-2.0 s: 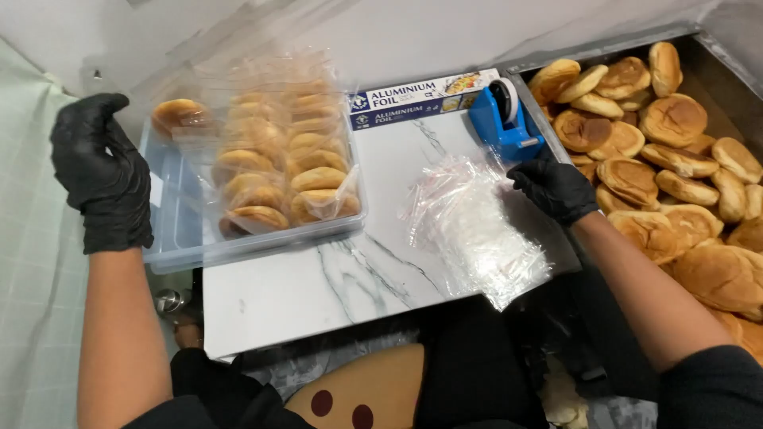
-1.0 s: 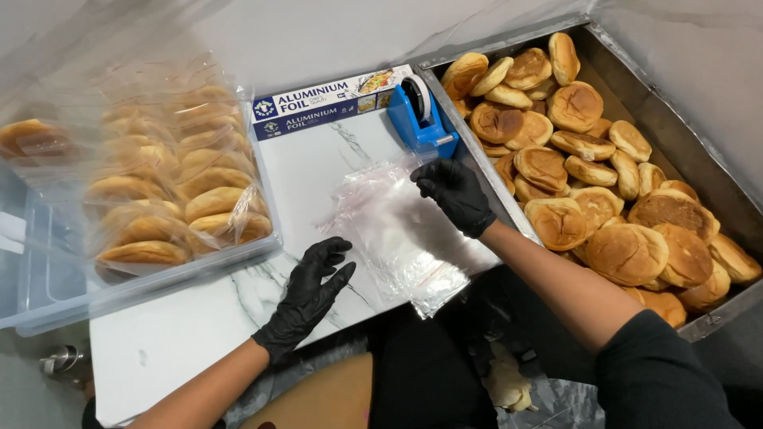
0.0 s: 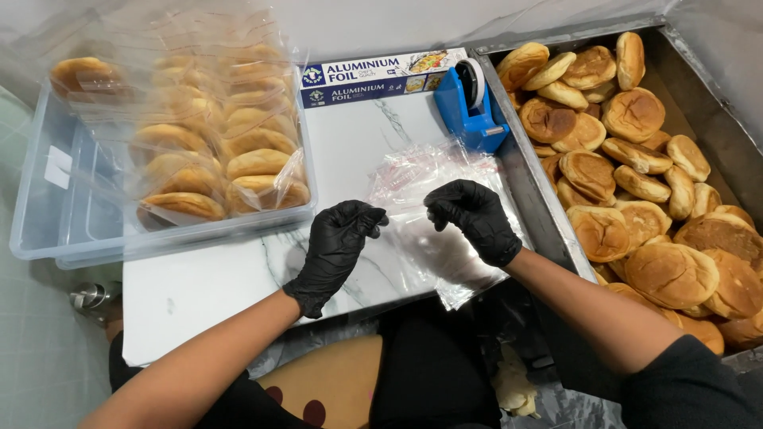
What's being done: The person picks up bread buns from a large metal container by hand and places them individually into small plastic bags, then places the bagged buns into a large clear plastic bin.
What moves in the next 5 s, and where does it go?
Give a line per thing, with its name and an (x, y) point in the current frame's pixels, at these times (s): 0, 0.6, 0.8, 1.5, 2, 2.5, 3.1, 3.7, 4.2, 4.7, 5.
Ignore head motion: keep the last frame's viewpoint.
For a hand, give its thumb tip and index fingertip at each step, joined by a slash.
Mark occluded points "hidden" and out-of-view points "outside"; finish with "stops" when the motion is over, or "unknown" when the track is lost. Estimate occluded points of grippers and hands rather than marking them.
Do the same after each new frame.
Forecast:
clear plastic zip bag: (417, 248) (417, 244) (416, 241) (387, 235) (389, 249) (406, 273) (411, 258) (416, 254) (413, 256) stops
left hand: (386, 204)/(387, 208) (382, 226)/(376, 222) (378, 221)/(372, 222) (365, 211)/(329, 171) (374, 223)/(366, 192) (382, 231)/(376, 227) (372, 239)/(366, 226) (377, 234)/(376, 233) (369, 228)/(371, 234) (363, 237)/(369, 242) (357, 236)/(369, 238)
right hand: (431, 201)/(425, 193) (444, 186)/(439, 183) (446, 187)/(456, 166) (426, 213)/(420, 178) (423, 211)/(419, 197) (421, 215)/(423, 204) (413, 230)/(408, 207) (439, 200)/(439, 195) (425, 237)/(415, 206) (436, 205)/(430, 212) (438, 200)/(429, 208)

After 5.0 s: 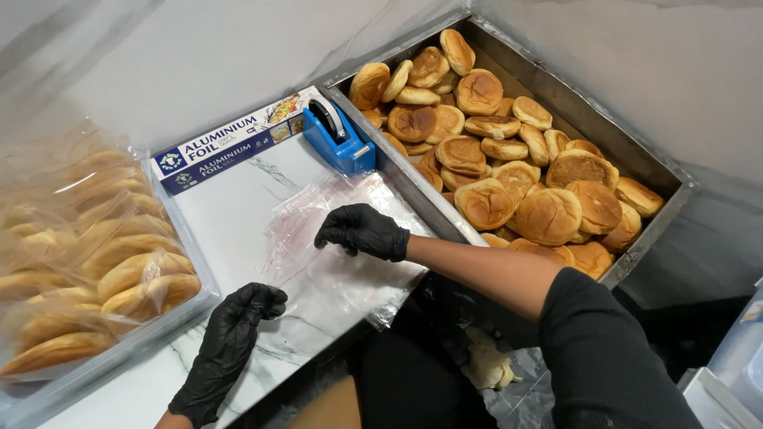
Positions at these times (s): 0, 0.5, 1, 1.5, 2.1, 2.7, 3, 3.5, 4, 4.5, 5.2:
clear plastic zip bag: (324, 296) (323, 294) (314, 262) (310, 269) (286, 297) (304, 324) (307, 319) (294, 324) (288, 318) (292, 320) (283, 323)
squarish golden bread bun: (460, 155) (460, 155) (460, 155) (444, 157) (452, 145) (266, 248) (258, 255) (257, 280) (263, 292) (273, 311) (273, 306)
left hand: (263, 297)/(279, 292) (259, 303)/(281, 301) (249, 299)/(256, 292) (245, 299)/(249, 291) (216, 312)/(224, 298) (262, 338)/(274, 333) (266, 313)/(274, 309) (241, 298)/(237, 301) (238, 285)/(230, 279) (243, 283)/(239, 279) (260, 334)/(249, 294)
right hand: (321, 233)/(319, 243) (320, 234)/(317, 239) (434, 162)/(443, 125) (457, 134)/(455, 108) (450, 143)/(461, 116) (277, 225)/(257, 173) (271, 242)/(253, 200) (272, 259)/(249, 224) (270, 267)/(247, 251) (272, 300)/(245, 281) (272, 283)/(250, 270)

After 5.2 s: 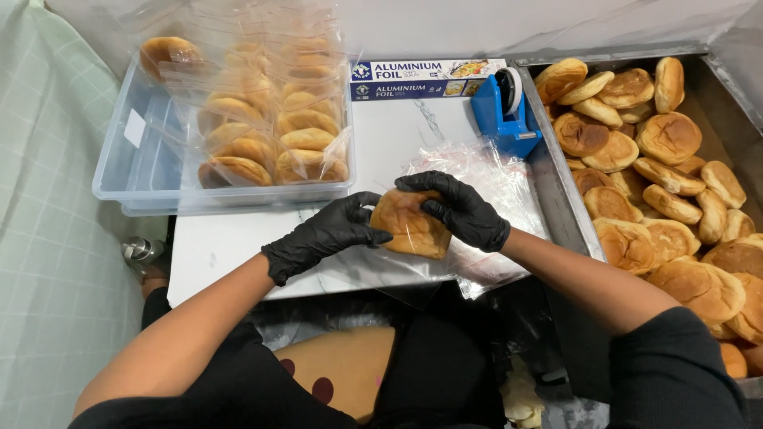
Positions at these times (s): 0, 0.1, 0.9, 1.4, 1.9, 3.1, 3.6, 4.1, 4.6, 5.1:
clear plastic zip bag: (408, 242) (406, 242) (402, 224) (401, 226) (397, 228) (402, 224) (398, 233) (395, 230) (392, 241) (377, 200)
squarish golden bread bun: (410, 223) (410, 224) (404, 203) (402, 210) (401, 231) (400, 229) (398, 243) (393, 240) (387, 256) (374, 221)
left hand: (388, 239)/(390, 204) (392, 237)/(393, 205) (387, 215)/(382, 190) (374, 178)/(382, 187) (372, 178)/(386, 177) (385, 222)/(387, 199) (391, 229)/(394, 204) (381, 201)/(392, 199) (379, 199)/(399, 201) (350, 176)/(376, 165)
right hand: (417, 204)/(405, 185) (417, 203)/(404, 184) (422, 192)/(417, 165) (421, 196)/(418, 168) (410, 212)/(410, 195) (434, 192)/(428, 173) (412, 202)/(416, 201) (421, 197)/(419, 188) (422, 216)/(412, 191) (443, 176)/(447, 150)

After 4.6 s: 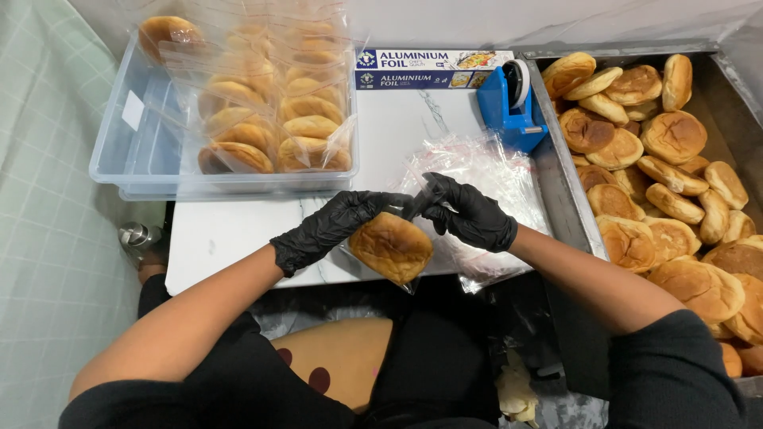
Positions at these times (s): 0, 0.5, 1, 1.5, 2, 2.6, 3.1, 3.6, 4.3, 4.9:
clear plastic zip bag: (396, 232) (382, 190) (382, 188) (396, 177) (408, 176) (421, 188) (389, 200) (2, 79) (181, 43) (182, 80)
squarish golden bread bun: (390, 247) (378, 211) (379, 207) (396, 189) (410, 187) (425, 202) (389, 217) (4, 88) (182, 54) (181, 90)
left hand: (384, 189)/(404, 192) (356, 164)/(383, 154) (355, 161)/(376, 149) (357, 157)/(379, 142) (373, 169)/(386, 152) (405, 228)/(403, 172) (389, 225)/(386, 195) outside (160, 69)/(153, 44) (175, 73)/(156, 80)
right hand: (426, 208)/(417, 182) (450, 167)/(455, 141) (435, 176)/(422, 172) (441, 150)/(441, 148) (462, 138)/(455, 138) (466, 143)/(455, 155) (521, 97)/(550, 70) (552, 105)/(575, 84) (556, 107)/(568, 93) (540, 101)/(553, 95)

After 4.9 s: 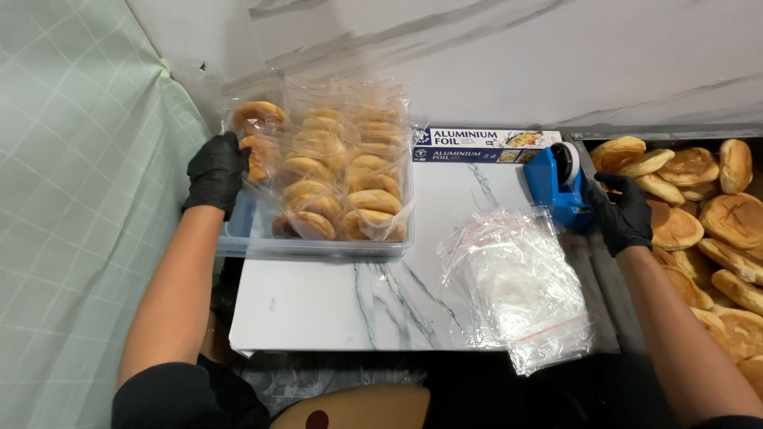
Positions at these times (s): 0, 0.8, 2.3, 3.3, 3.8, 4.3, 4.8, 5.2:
clear plastic zip bag: (256, 149) (255, 130) (267, 128) stops
squarish golden bread bun: (254, 157) (253, 137) (264, 134) stops
clear plastic zip bag: hidden hidden (512, 280) (498, 274) (502, 273) (497, 287) (488, 290) (491, 299)
left hand: (253, 145)/(236, 150) (239, 126)/(226, 121) (243, 113)/(257, 96) (446, 280)/(453, 262) (471, 283)/(454, 243) (460, 263)/(465, 251) (444, 251)/(450, 257) (447, 257)/(455, 260)
right hand: (587, 182)/(599, 176) (584, 191)/(586, 180) (599, 184)/(591, 177) (492, 248)/(481, 218) (489, 244)/(494, 230) (477, 260)/(482, 249) (487, 247)/(485, 243) (481, 259)/(476, 259)

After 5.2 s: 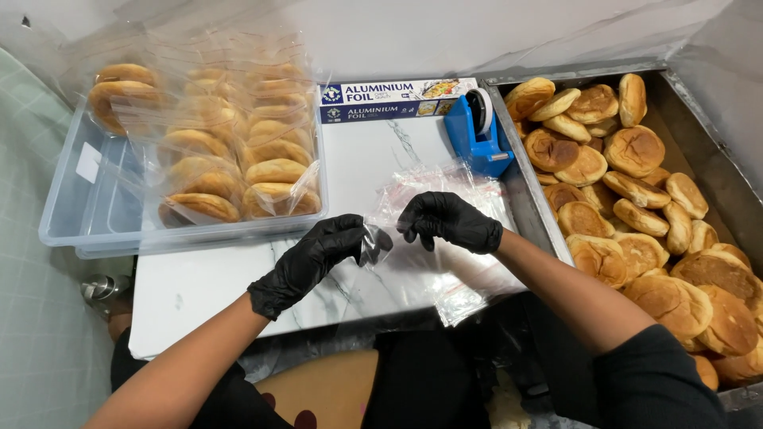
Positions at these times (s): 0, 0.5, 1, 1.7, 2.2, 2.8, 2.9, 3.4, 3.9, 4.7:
clear plastic zip bag: (417, 265) (419, 298) (388, 263) (410, 268) (410, 265) (408, 275) (400, 282) (397, 276) (402, 261) (408, 265)
round dark-topped bread bun: (551, 150) (551, 150) (551, 150) (551, 150) (551, 150) (546, 144) (543, 140) (585, 119) (604, 102) (589, 76)
left hand: (366, 228)/(376, 230) (368, 237)/(374, 241) (360, 228)/(361, 223) (370, 260)/(371, 251) (358, 258)/(358, 260) (345, 250)/(353, 257) (345, 251)/(347, 258) (351, 251)/(350, 235) (348, 251)/(351, 232) (358, 239)/(358, 241)
right hand: (403, 225)/(398, 226) (411, 227)/(406, 220) (421, 229)/(408, 211) (427, 219)/(407, 200) (637, 86)/(635, 80) (582, 126)/(579, 130) (580, 125)/(579, 128) (587, 113)/(590, 112) (590, 105)/(596, 102) (593, 80)/(610, 61)

